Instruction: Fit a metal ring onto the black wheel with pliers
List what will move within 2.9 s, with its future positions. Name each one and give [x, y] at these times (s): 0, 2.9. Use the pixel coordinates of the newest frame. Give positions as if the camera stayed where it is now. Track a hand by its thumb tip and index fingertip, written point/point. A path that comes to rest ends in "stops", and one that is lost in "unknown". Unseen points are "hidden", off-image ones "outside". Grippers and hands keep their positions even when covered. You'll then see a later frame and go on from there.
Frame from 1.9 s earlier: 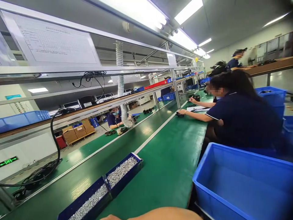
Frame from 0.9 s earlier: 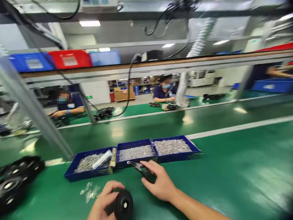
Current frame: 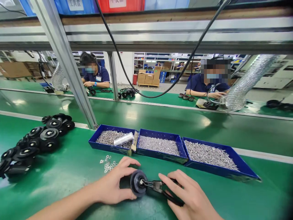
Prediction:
left hand: [140, 203]/[143, 184] [142, 191]/[133, 187]

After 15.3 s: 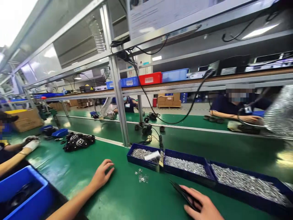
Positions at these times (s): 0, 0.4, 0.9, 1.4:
left hand: [112, 167]/[114, 165] [132, 173]/[136, 170] [142, 173]/[143, 170] [150, 181]/[153, 177]

